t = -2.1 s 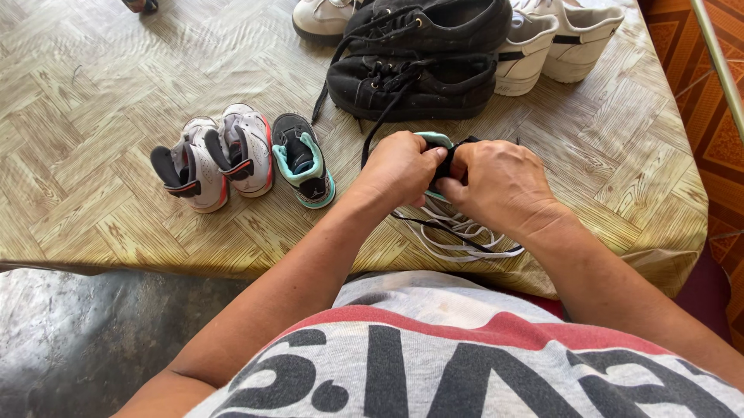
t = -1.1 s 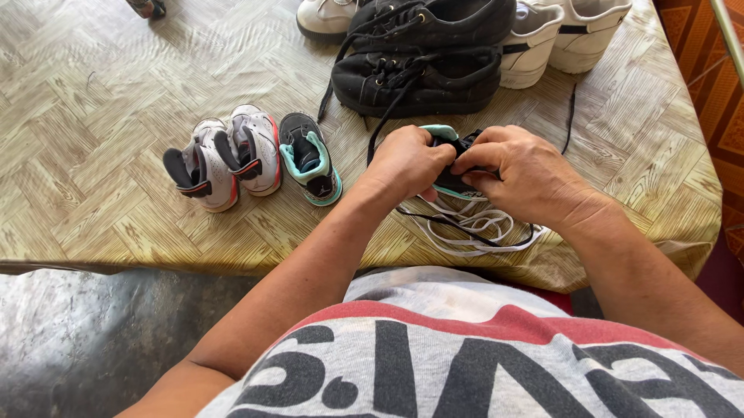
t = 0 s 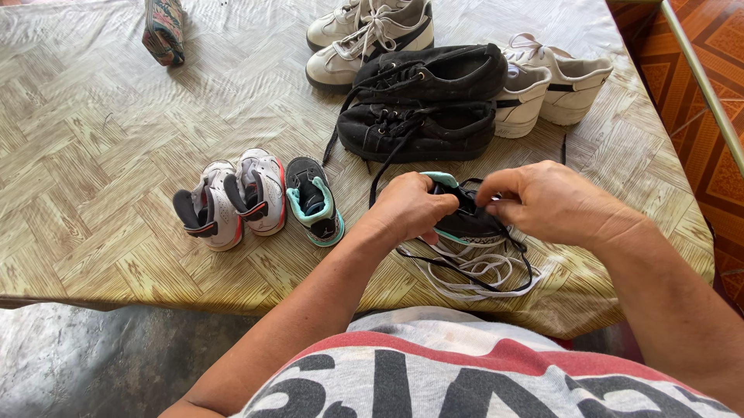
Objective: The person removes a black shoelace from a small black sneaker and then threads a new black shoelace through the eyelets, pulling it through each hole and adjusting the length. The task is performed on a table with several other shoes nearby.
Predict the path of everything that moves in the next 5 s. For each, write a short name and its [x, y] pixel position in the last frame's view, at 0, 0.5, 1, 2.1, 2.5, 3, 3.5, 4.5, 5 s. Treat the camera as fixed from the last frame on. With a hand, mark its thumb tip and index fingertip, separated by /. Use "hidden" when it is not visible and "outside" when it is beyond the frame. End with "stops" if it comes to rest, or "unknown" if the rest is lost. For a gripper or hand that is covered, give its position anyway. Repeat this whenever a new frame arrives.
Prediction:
small black sneaker with mint lining: [458, 210] [453, 213] [458, 213] [436, 215] [432, 214] [434, 213] [438, 218] [447, 190] [442, 197]
black shoelace: [479, 207] [477, 228] [480, 217] [449, 218] [444, 214] [443, 218] [444, 225] [471, 195] [455, 202]
left hand: [452, 204]/[445, 210] [457, 202]/[447, 207] [458, 192]/[444, 206] [432, 191]/[419, 200] [430, 190]/[421, 202] [418, 201]/[415, 209] [418, 209]/[419, 208] [432, 179]/[434, 182] [430, 183]/[440, 196]
right hand: [479, 210]/[474, 202] [467, 225]/[468, 207] [482, 223]/[480, 211] [457, 233]/[458, 217] [451, 228]/[460, 220] [440, 209]/[452, 211] [440, 224]/[445, 235] [473, 183]/[473, 194] [448, 190]/[463, 194]

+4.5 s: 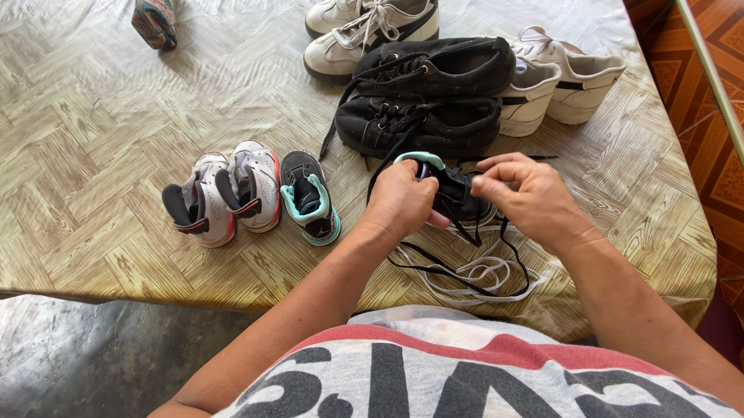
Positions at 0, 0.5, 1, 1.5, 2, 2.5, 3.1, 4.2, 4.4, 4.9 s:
black shoelace: [472, 197] [456, 204] [459, 208] [474, 196] [465, 207] [475, 220] [469, 218] [479, 203] [464, 219] [477, 202]
left hand: [432, 180]/[434, 183] [430, 185]/[439, 198] [436, 177]/[442, 187] [437, 182]/[443, 190] [435, 184]/[441, 193] [438, 180]/[442, 188] [438, 182]/[439, 191] [438, 199]/[441, 196] [441, 199]/[445, 200] [437, 195]/[444, 197]
right hand: [474, 186]/[474, 197] [448, 193]/[463, 196] [476, 234]/[480, 234] [471, 180]/[478, 181] [453, 189]/[469, 192] [491, 257]/[491, 259] [453, 192]/[464, 191] [495, 177]/[494, 163] [464, 201]/[455, 191] [468, 223]/[466, 228]

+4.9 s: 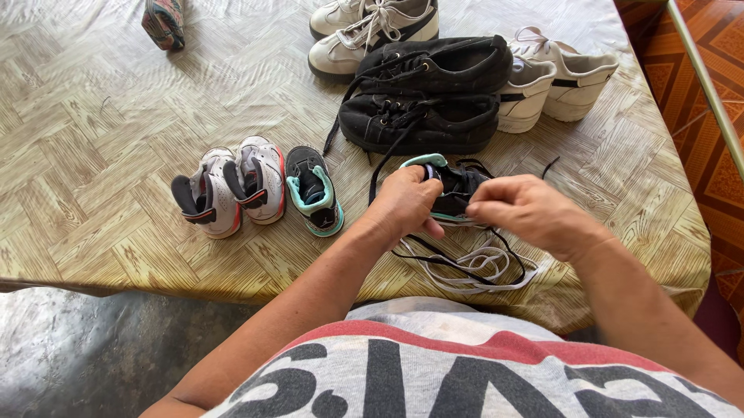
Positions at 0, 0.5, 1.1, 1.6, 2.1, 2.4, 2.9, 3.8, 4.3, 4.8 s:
black shoelace: [477, 192] [482, 192] [466, 221] [496, 191] [485, 196] [502, 203] [465, 219] [468, 205] [503, 177] [465, 189]
left hand: [438, 184]/[445, 188] [437, 186]/[445, 188] [444, 202]/[448, 193] [437, 212]/[442, 197] [432, 200]/[436, 197] [431, 194]/[434, 194] [442, 201]/[443, 197] stops
right hand: [468, 212]/[466, 217] [493, 214]/[490, 227] [457, 202]/[450, 198] [516, 142]/[508, 143] [495, 187]/[509, 194] [522, 227]/[535, 225] [463, 206]/[456, 200] [465, 211]/[467, 198] [552, 147]/[557, 145] [461, 197]/[457, 187]

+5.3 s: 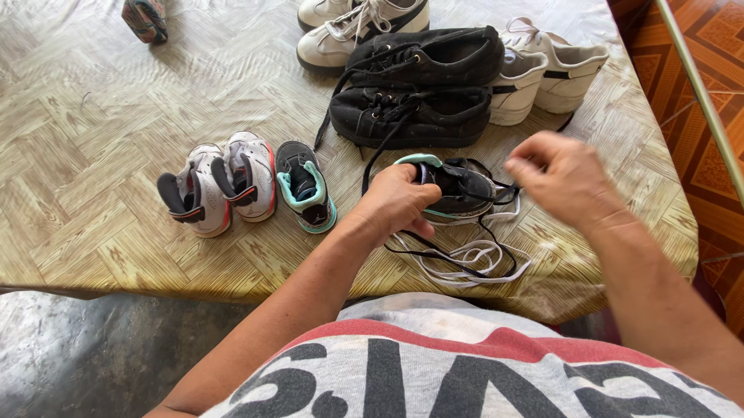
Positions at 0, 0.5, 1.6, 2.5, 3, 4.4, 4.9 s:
black shoelace: [500, 186] [473, 177] [473, 191] [503, 194] [486, 189] [488, 176] [498, 190]
left hand: [437, 192]/[435, 191] [440, 191]/[436, 191] [453, 194]/[441, 189] [454, 177]/[433, 182] stops
right hand: [511, 164]/[513, 167] [463, 189]/[472, 196] [461, 212]/[469, 189] [501, 198]/[505, 188] [465, 190]/[471, 184] [467, 215]/[469, 215] [465, 265]/[464, 260]

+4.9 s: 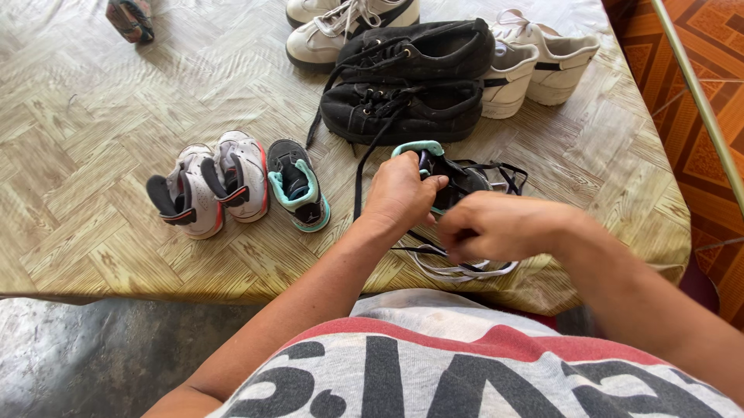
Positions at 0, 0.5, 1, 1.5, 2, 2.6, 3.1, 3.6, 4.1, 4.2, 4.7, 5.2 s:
small black sneaker with mint lining: [448, 179] [444, 177] [440, 176] [445, 184] [412, 198] [409, 198] [411, 200] [408, 166] [428, 165] [424, 168] [393, 202] [317, 185]
black shoelace: [486, 186] [476, 196] [465, 202] [477, 199] [468, 192] [457, 197] [438, 221] stops
left hand: [446, 178]/[426, 183] [443, 170]/[421, 181] [448, 188]/[426, 187] [443, 180]/[423, 187] [409, 189]/[390, 195] [408, 190]/[387, 199] [406, 184]/[399, 188] [424, 182]/[424, 166] [408, 187]/[384, 140] [400, 194]/[356, 121] [385, 230]/[349, 197] [337, 218]/[293, 210]
right hand: [458, 261]/[457, 255] [452, 242]/[464, 240] [459, 197]/[463, 209] [462, 167]/[465, 156] [502, 156]/[503, 149] [475, 151]/[483, 158] [433, 213]/[435, 172] [418, 197]/[408, 154] [429, 201]/[423, 150] [434, 204]/[423, 151] [408, 190]/[395, 167] [345, 189]/[359, 131]

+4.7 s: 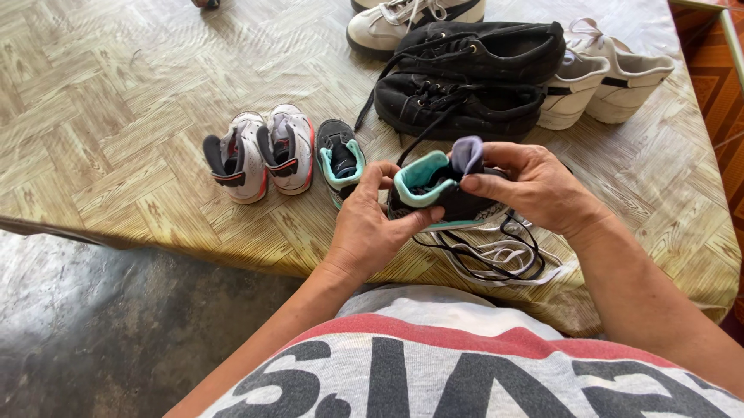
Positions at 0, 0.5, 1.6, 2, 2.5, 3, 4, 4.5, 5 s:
small black sneaker with mint lining: [448, 192] [375, 163] [358, 147] stops
large black canvas sneaker: [458, 107] [458, 107] [458, 107] [464, 108] [511, 163] [499, 157] [485, 163] [483, 181] [496, 187]
left hand: [438, 217]/[404, 180] [392, 198]/[346, 185] [402, 184]/[369, 125] [466, 189]/[460, 149] [513, 174]/[491, 156] [497, 156]/[515, 155] [479, 169]/[458, 136] [488, 137]/[484, 138] [490, 166]/[479, 152]
right hand: [467, 181]/[453, 157] [405, 170]/[423, 117] [518, 119]/[519, 117] [526, 141]/[526, 125] [551, 167]/[554, 156] [530, 123]/[539, 127] [509, 143]/[518, 127] [509, 141]/[512, 139] [506, 131]/[511, 131]

